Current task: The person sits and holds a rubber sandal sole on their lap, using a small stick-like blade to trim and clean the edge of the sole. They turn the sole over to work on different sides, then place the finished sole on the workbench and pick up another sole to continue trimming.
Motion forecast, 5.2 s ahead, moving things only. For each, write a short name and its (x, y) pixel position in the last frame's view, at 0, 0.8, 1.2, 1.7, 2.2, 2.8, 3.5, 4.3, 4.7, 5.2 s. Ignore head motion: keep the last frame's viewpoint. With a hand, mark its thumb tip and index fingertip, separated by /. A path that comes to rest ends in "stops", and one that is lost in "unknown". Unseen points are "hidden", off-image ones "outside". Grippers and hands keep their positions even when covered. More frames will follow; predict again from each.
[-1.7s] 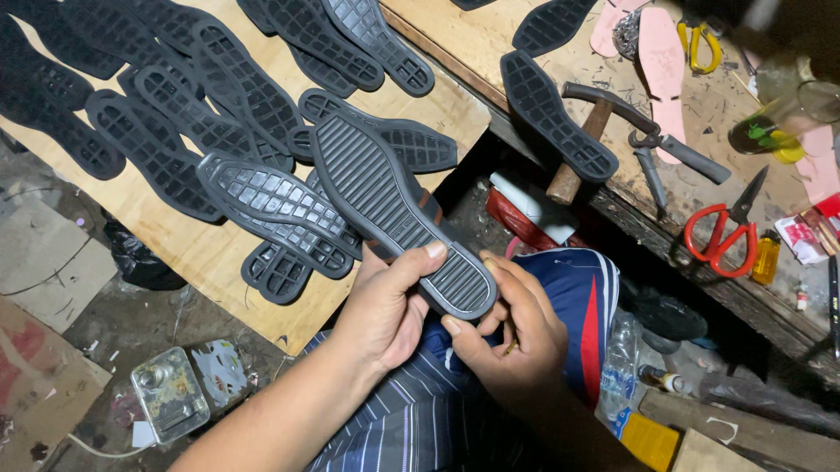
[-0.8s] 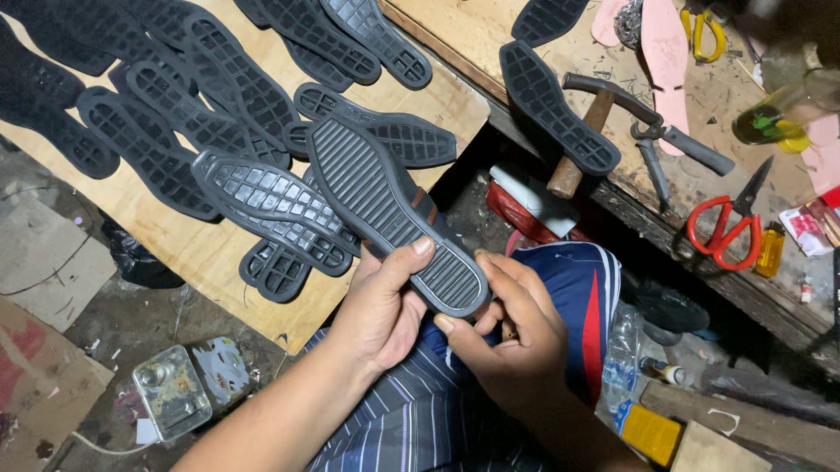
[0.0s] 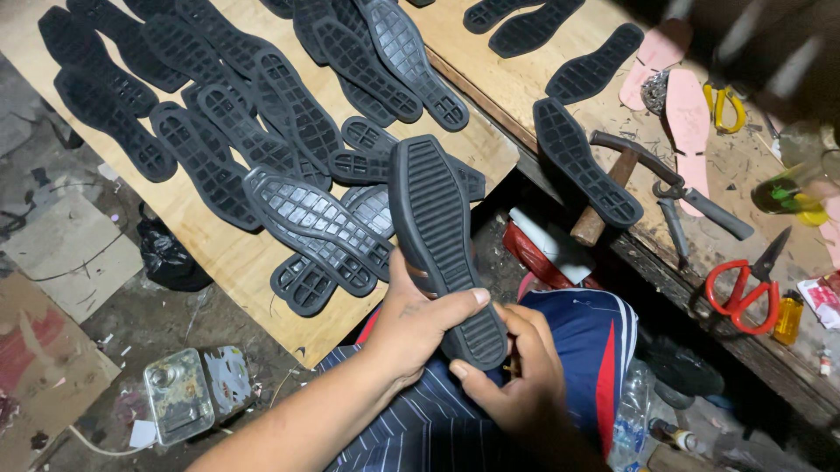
black sandal with ribbed sole: (444, 249) (429, 233) (446, 269) (449, 269) (445, 261) (443, 232) (436, 227) (425, 222) (434, 231) (444, 251)
thin yellow stick tool: hidden (567, 363) (529, 365) (513, 358) (524, 361) (537, 336) (524, 347) (484, 350) (471, 339) (544, 326)
left hand: (479, 295)/(440, 243) (455, 257)/(449, 232) (469, 333)/(470, 272) (474, 339)/(467, 261) (474, 323)/(465, 260) (468, 260)/(454, 232) (465, 255)/(443, 229) (465, 257)/(421, 223) (471, 264)/(429, 234) (474, 279)/(442, 252)
right hand: (457, 372)/(492, 310) (575, 348)/(538, 320) (525, 369)/(525, 344) (501, 362)/(501, 338) (509, 353)/(503, 339) (515, 331)/(514, 329) (507, 341)/(503, 336) (470, 352)/(468, 333) (459, 343)/(453, 321) (529, 320)/(522, 307)

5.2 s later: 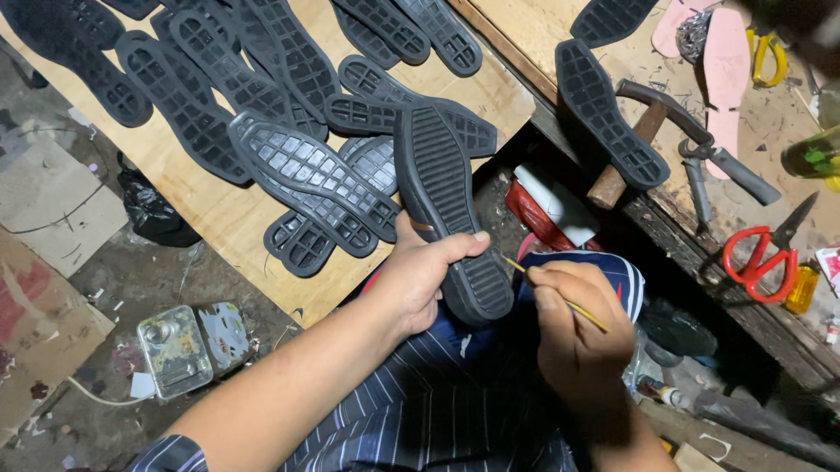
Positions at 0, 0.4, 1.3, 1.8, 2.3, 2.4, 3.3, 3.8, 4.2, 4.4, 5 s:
black sandal with ribbed sole: (449, 210) (466, 222) (452, 237) (444, 259) (440, 252) (439, 254) (448, 265) (463, 268) (463, 269) (459, 269) (439, 273)
thin yellow stick tool: (556, 295) (501, 293) (504, 267) (476, 293) (493, 287) (498, 286) (544, 271) (509, 276) (511, 275) (514, 271) (491, 268)
left hand: (481, 242)/(447, 211) (497, 273)/(451, 210) (452, 307)/(459, 221) (460, 286)/(454, 210) (469, 244)/(454, 205) (468, 245)/(450, 209) (477, 261)/(468, 229) (491, 282)/(480, 244) (493, 284)/(482, 247) (491, 282)/(480, 246) (466, 271)/(456, 237)
right hand: (540, 287)/(534, 274) (497, 299)/(495, 280) (474, 287)/(487, 231) (440, 306)/(461, 250) (428, 308)/(488, 243) (425, 311)/(487, 245) (531, 302)/(526, 273) (533, 315)/(535, 289) (532, 308)/(537, 286) (534, 305)/(540, 285) (496, 314)/(502, 293)

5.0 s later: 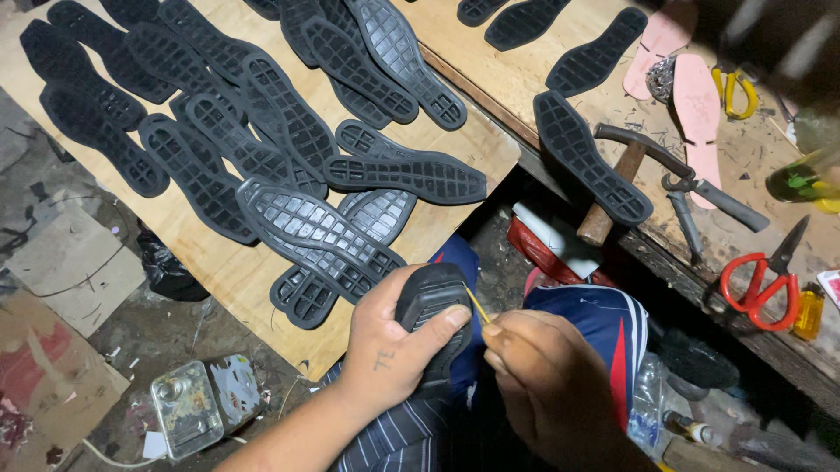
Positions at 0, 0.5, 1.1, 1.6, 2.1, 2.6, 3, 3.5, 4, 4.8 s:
black sandal with ribbed sole: (434, 319) (402, 321) (374, 307) (361, 304) (363, 299) (500, 276) (505, 283) (504, 283) (504, 283) (516, 305)
thin yellow stick tool: (482, 312) (440, 323) (416, 337) (419, 346) (454, 320) (537, 319) (532, 327) (526, 301) (530, 292) hidden
left hand: (460, 316)/(449, 283) (404, 297)/(397, 272) (355, 272)/(359, 262) (323, 254)/(334, 249) (332, 238)/(341, 234) (527, 290)/(510, 265) (531, 296)/(516, 274) (525, 302)/(518, 273) (527, 303)/(517, 273) (506, 348)/(495, 268)
right hand: (490, 357)/(493, 336) (451, 367)/(445, 343) (426, 385)/(416, 356) (422, 381)/(421, 358) (462, 348)/(459, 328) (559, 345)/(560, 328) (533, 336)/(537, 316) (540, 323)/(548, 305) (550, 320)/(553, 304) (575, 294)/(571, 301)

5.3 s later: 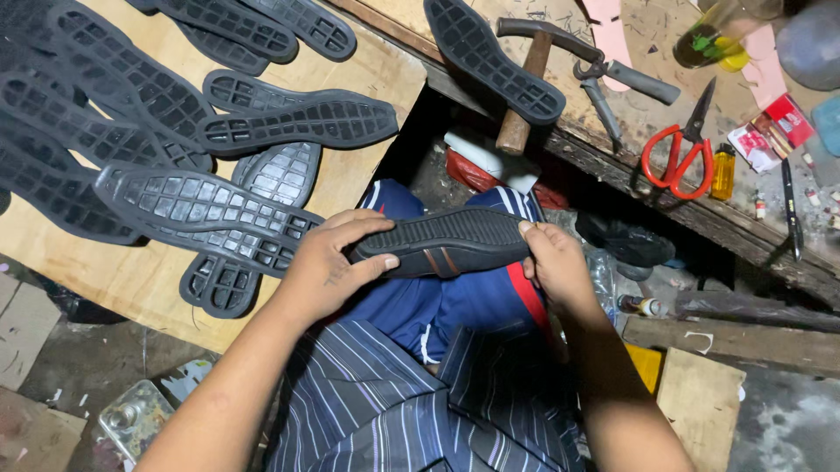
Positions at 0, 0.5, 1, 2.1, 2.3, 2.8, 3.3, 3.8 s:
black sandal with ribbed sole: (440, 244) (443, 250) (457, 267) (447, 270) (446, 270) (447, 270) (446, 269) (458, 274)
thin yellow stick tool: hidden (536, 232) (544, 260) (467, 286) (458, 287) (457, 279) (463, 278) hidden
left hand: (392, 266)/(386, 230) (393, 278)/(387, 246) (409, 292)/(406, 245) (450, 296)/(408, 243) (445, 298)/(407, 243) (451, 295)/(409, 244) (453, 293)/(412, 244) (453, 293)/(419, 248)
right hand: (525, 225)/(518, 240) (525, 233)/(518, 243) (524, 265)/(523, 243) (470, 294)/(463, 283) (461, 295)/(452, 282) (471, 290)/(465, 281) (473, 289)/(471, 278) (529, 280)/(527, 265)

